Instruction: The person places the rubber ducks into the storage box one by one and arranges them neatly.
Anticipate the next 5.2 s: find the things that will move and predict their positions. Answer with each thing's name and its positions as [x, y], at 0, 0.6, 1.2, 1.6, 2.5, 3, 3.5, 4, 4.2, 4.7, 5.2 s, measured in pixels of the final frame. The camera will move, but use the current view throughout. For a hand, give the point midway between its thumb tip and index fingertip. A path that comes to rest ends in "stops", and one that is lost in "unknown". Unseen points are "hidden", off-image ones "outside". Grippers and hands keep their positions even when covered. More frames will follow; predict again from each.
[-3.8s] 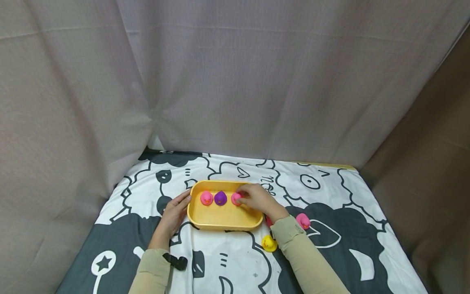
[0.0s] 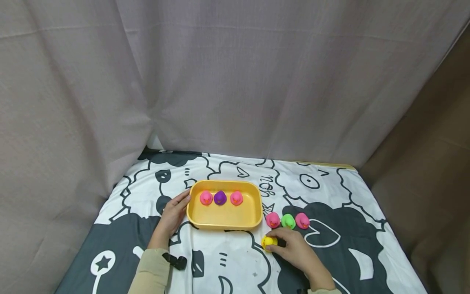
yellow rubber duck: [269, 243] [270, 242] [270, 242] [268, 238] [253, 198] [248, 199] stops
right hand: [273, 241] [273, 239] [273, 238] [275, 233] [259, 196] [254, 198] stops

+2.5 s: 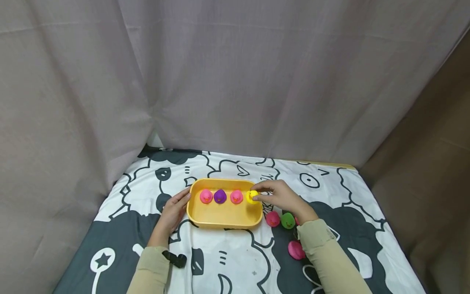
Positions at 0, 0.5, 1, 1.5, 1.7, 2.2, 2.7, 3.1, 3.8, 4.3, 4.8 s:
pink rubber duck: [296, 250] [296, 250] [296, 250] [296, 250] [296, 250] [296, 250] [296, 250] [296, 250] [296, 250] [297, 254] [300, 262]
right hand: [259, 195] [254, 197] [253, 198] [251, 198] [251, 198] [251, 196] [251, 195] [251, 196] [263, 189] [275, 199] [279, 208]

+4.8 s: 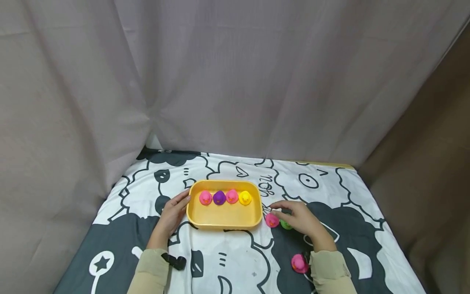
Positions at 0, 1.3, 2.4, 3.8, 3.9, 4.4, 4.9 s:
pink rubber duck: [272, 220] [271, 220] [272, 220] [271, 210] [271, 209] [270, 203] [261, 200]
right hand: [278, 209] [277, 217] [278, 216] [279, 208] [279, 207] [277, 201] [268, 199]

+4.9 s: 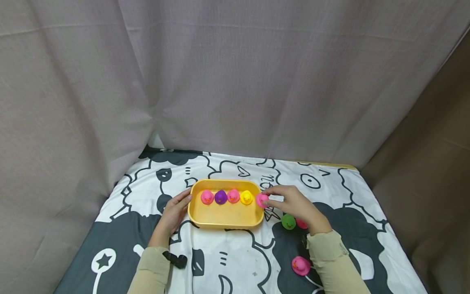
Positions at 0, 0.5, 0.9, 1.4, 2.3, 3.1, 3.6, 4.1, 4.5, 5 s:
pink rubber duck: [262, 200] [250, 202] [239, 203] [225, 209] [209, 213] stops
right hand: [270, 199] [258, 200] [247, 200] [232, 207] [216, 208] [213, 210] stops

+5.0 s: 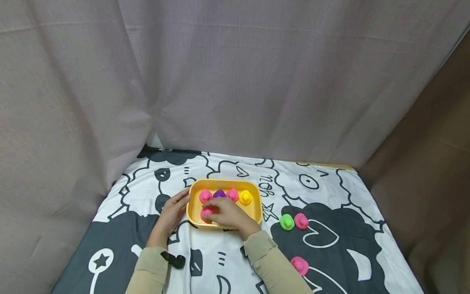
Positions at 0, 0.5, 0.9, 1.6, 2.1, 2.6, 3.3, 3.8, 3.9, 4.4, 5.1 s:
right hand: [211, 211] [211, 212] [211, 210] [219, 206] [228, 208] [235, 207] [250, 205] [274, 200] [278, 201] [292, 210] [292, 216]

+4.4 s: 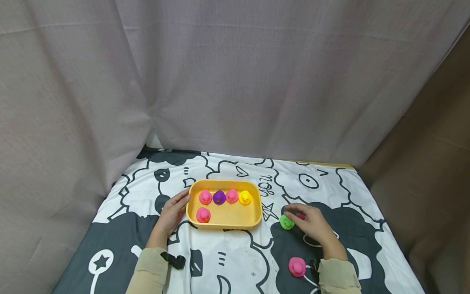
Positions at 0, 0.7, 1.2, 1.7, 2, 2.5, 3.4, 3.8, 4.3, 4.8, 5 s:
green rubber duck: [286, 222] [286, 222] [286, 222] [286, 222] [286, 222] [276, 205] [229, 217] [221, 215] stops
right hand: [292, 209] [291, 215] [294, 216] [293, 219] [293, 218] [284, 203] [235, 215] [229, 212] stops

